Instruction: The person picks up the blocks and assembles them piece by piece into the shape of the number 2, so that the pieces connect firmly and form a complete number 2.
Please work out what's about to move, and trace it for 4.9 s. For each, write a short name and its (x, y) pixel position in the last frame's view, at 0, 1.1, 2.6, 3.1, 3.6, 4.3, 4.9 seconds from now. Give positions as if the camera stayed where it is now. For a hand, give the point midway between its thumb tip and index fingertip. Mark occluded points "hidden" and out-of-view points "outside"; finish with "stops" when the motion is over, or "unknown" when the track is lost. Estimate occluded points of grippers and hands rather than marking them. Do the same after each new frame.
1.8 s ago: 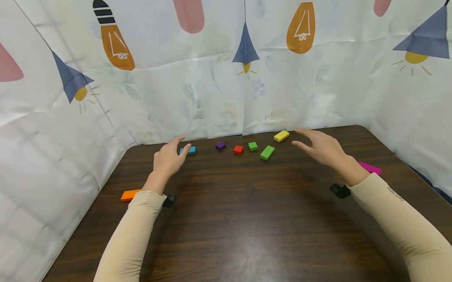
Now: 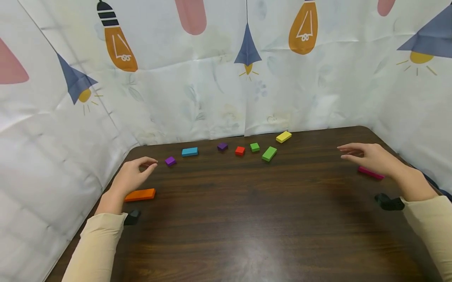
long orange block: (140, 195) (140, 195) (141, 194) (142, 193) (150, 191) (161, 190) (172, 191)
magenta block: (371, 172) (371, 172) hidden (369, 170) (360, 169) (347, 169) (337, 173)
left hand: (147, 165) (143, 187) (138, 197) (140, 196) (148, 194) (161, 192) (171, 194)
right hand: (337, 153) (358, 162) unknown

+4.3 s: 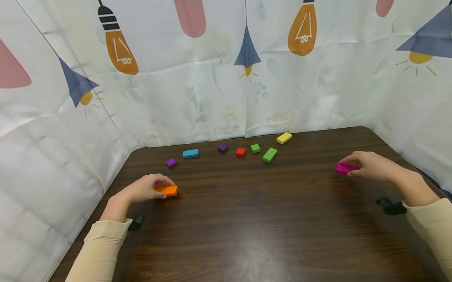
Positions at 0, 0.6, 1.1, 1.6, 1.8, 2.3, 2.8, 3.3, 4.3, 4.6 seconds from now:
long orange block: (162, 191) (173, 192) (181, 194) (188, 196) (191, 197) (196, 198) (207, 201) (218, 208) (232, 214) (235, 215)
magenta block: (347, 169) (337, 174) (332, 178) (324, 182) (322, 183) (316, 187) (309, 190) (302, 197) (289, 207) (285, 208)
left hand: (162, 194) (172, 195) (180, 197) (186, 200) (189, 201) (195, 202) (204, 206) (217, 212) (231, 219) (234, 219)
right hand: (340, 170) (329, 176) (323, 180) (315, 185) (313, 187) (307, 191) (301, 195) (294, 201) (282, 212) (278, 213)

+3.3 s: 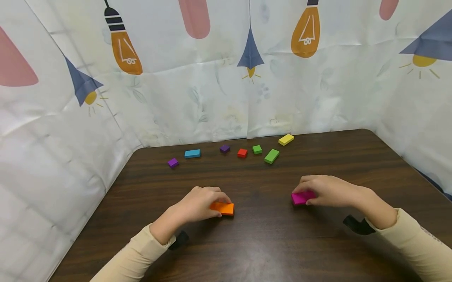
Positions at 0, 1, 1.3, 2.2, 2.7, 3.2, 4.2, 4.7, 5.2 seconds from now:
long orange block: (219, 208) (233, 215) (236, 215) (243, 215) stops
magenta block: (304, 198) (291, 208) (287, 209) (280, 213) (276, 213) (274, 213) stops
left hand: (218, 213) (232, 219) (235, 219) (242, 219) (245, 219) (245, 220) (232, 222) stops
right hand: (295, 203) (283, 213) (279, 214) (272, 217) (268, 217) (265, 218) (274, 218) stops

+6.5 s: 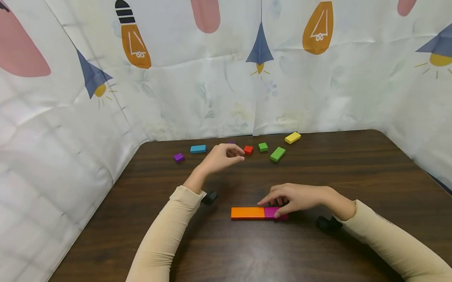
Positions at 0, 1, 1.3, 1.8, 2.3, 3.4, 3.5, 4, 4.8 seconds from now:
long green block: (278, 154) (278, 154) (278, 154) (278, 154) (278, 154) (276, 159) (274, 159) (270, 158) (263, 158)
left hand: (237, 158) (261, 150) (264, 152) (268, 151) (273, 153) (271, 159) (271, 159) (266, 158) (258, 158)

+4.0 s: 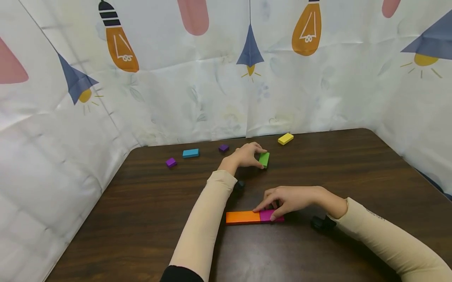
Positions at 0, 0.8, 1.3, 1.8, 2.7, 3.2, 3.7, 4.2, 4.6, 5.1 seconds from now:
long green block: (263, 160) (256, 160) (250, 166) (245, 171) (243, 181) (243, 186) (238, 191) (237, 197) stops
left hand: (259, 160) (251, 160) (246, 166) (241, 172) (239, 182) (238, 187) (234, 192) (233, 197) stops

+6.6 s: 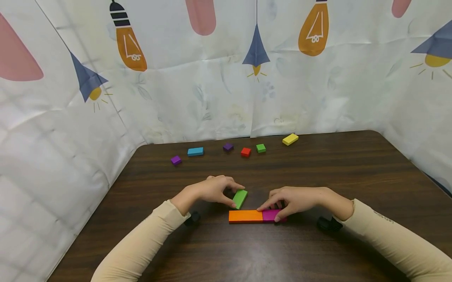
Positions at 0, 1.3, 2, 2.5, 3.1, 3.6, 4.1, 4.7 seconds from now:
left hand: (234, 200) (234, 196) (226, 203) (226, 210) stops
right hand: (260, 219) (259, 212) (268, 189) (276, 162) (284, 141) (285, 139) (287, 137) (284, 141)

